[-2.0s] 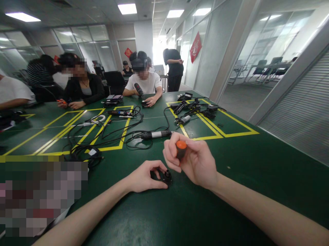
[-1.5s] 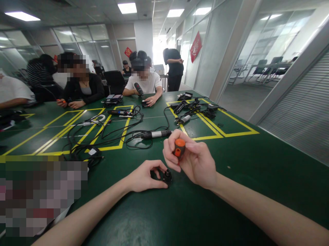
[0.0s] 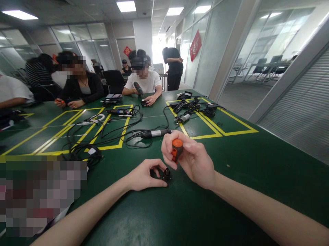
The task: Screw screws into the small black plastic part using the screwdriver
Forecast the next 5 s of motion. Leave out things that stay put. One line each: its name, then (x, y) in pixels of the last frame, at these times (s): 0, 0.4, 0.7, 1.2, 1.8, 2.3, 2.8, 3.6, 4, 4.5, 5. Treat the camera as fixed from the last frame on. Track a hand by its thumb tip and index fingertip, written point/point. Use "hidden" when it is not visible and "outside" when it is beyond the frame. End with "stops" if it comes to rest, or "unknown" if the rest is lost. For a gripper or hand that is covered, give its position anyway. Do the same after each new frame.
orange and black screwdriver: (176, 150) (177, 149) (174, 151) (176, 150) (176, 149) (176, 150) (178, 149) (178, 149) (178, 150) (182, 147) (181, 148)
right hand: (179, 143)/(171, 153) (180, 148)/(172, 152) (177, 147)/(167, 151) (179, 144)/(170, 151) (177, 143)/(170, 150) (178, 146)/(173, 146) (179, 143)/(175, 143) (181, 135)/(171, 150) (177, 134)/(172, 155) (181, 133)/(178, 152) (180, 131)/(175, 152)

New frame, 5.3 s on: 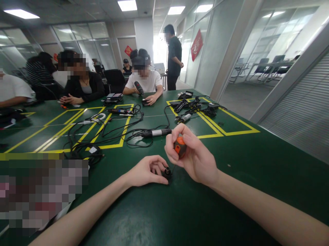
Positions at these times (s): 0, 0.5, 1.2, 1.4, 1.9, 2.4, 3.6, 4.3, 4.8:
right hand: (180, 133)/(176, 144) (182, 133)/(179, 146) (181, 131)/(175, 150) (185, 130)/(176, 144) (185, 128)/(176, 147) (185, 127)/(178, 147) (180, 129)/(178, 143) (178, 132)/(175, 149) (180, 135)/(179, 145)

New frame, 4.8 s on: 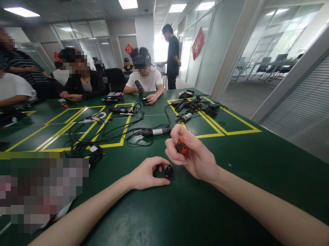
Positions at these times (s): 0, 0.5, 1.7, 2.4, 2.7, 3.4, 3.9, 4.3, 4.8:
orange and black screwdriver: (181, 147) (185, 144) (185, 141) (186, 143) (185, 142) (187, 140) (188, 140) (183, 141) (183, 143)
right hand: (182, 134)/(180, 144) (184, 128)/(181, 151) (182, 124)/(181, 147) (190, 130)/(183, 142) (186, 131)/(183, 146) (184, 126)/(185, 148) (185, 127)/(186, 149) (183, 128)/(182, 144) (183, 130)/(182, 143)

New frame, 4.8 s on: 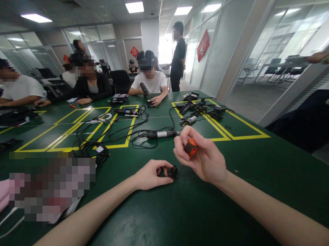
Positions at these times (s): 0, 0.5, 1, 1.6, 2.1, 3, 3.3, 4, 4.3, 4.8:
right hand: (190, 135)/(189, 148) (191, 136)/(187, 148) (191, 136)/(187, 147) (190, 136)/(189, 144) (195, 133)/(189, 148) (194, 138)/(190, 149) (188, 136)/(188, 150) (191, 134)/(192, 152) (196, 135)/(193, 151) (192, 133)/(192, 156)

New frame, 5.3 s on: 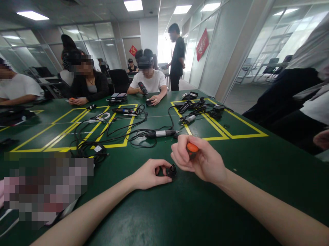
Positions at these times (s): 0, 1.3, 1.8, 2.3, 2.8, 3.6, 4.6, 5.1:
orange and black screwdriver: (191, 150) (190, 145) (193, 147) (191, 144) (191, 146) (186, 146) (187, 147) (185, 149)
right hand: (186, 135)/(187, 159) (191, 134)/(188, 150) (195, 133)/(189, 152) (193, 134)/(188, 143) (192, 133)/(187, 151) (190, 140)/(183, 144) (191, 142)/(182, 151) (190, 144)/(181, 154)

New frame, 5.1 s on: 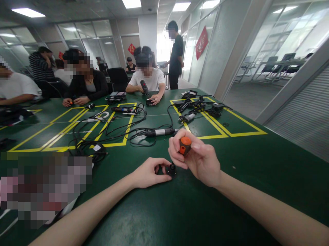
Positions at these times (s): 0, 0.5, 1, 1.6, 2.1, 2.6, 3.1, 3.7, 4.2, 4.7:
orange and black screwdriver: (185, 147) (185, 147) (186, 146) (188, 143) (187, 145) (187, 146) (190, 143) (193, 145) stops
right hand: (190, 142)/(181, 152) (189, 143)/(182, 153) (186, 150)/(183, 143) (192, 139)/(184, 148) (190, 139)/(182, 148) (195, 140)/(184, 145) (193, 132)/(186, 148) (192, 129)/(189, 148) (192, 130)/(190, 148) (193, 132)/(191, 151)

